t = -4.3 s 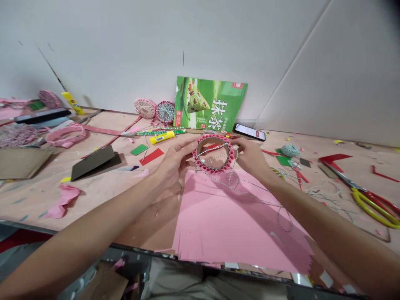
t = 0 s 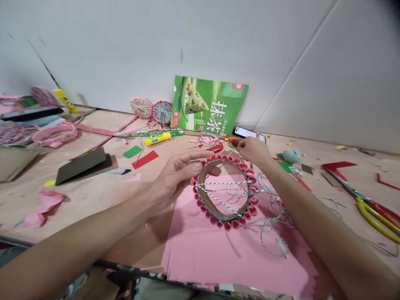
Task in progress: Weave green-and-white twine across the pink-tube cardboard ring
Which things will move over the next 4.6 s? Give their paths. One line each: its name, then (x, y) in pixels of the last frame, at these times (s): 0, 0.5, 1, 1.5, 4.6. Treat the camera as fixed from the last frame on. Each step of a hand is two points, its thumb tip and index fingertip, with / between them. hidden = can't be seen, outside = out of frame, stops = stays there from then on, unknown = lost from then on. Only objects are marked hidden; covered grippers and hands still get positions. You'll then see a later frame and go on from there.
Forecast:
pink-tube cardboard ring: (225, 191) (225, 183) (226, 190) (220, 174) (223, 183)
green-and-white twine: (270, 212) (253, 219) (260, 208) (252, 206) (259, 200)
right hand: (238, 151)/(235, 154) (206, 183)/(201, 171) (217, 161)/(220, 164) (209, 180)/(201, 171) (221, 160)/(221, 163)

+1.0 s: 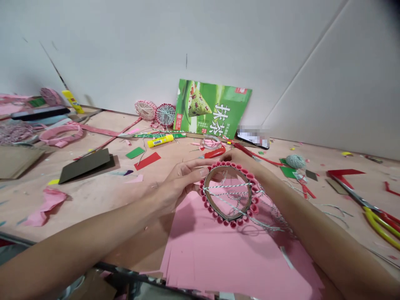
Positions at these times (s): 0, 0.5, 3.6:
pink-tube cardboard ring: (229, 193) (222, 177) (225, 186)
green-and-white twine: (262, 212) (254, 210) (261, 204)
left hand: (211, 171)/(219, 163) (208, 163)/(211, 155) (208, 165)/(214, 157)
right hand: (219, 163)/(222, 166) (211, 182)/(203, 173) (223, 162)/(223, 165)

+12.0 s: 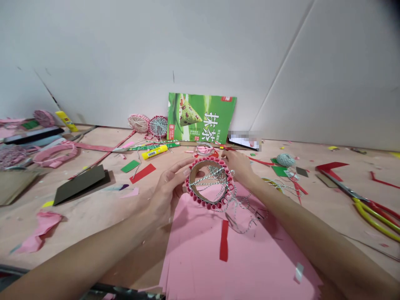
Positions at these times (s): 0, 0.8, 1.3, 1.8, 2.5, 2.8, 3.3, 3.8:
pink-tube cardboard ring: (208, 182) (208, 183) (207, 180) (204, 180) (204, 177) (201, 174) stops
green-and-white twine: (239, 210) (236, 209) (235, 202) (231, 200) (231, 201) (229, 196) stops
left hand: (191, 170)/(195, 158) (191, 169)/(194, 159) (190, 168)/(193, 157) (188, 166)/(191, 156) (187, 165)/(190, 155) (185, 163)/(187, 153) stops
right hand: (219, 159)/(221, 158) (197, 177)/(194, 180) (215, 157)/(216, 157) (198, 175)/(192, 177) (211, 161)/(215, 164) (222, 159)/(226, 158) (217, 160)/(212, 154) (205, 164)/(204, 165)

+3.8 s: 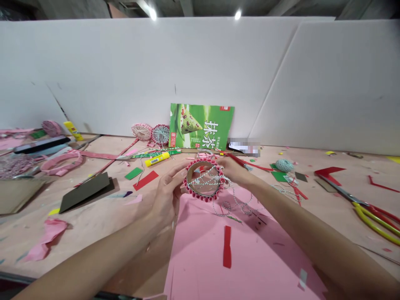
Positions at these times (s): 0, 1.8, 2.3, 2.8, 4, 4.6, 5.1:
pink-tube cardboard ring: (204, 179) (210, 186) (208, 185) (207, 183) (199, 175) (201, 177) (211, 185)
green-and-white twine: (234, 203) hidden hidden (234, 206) (225, 196) (228, 199) (239, 207)

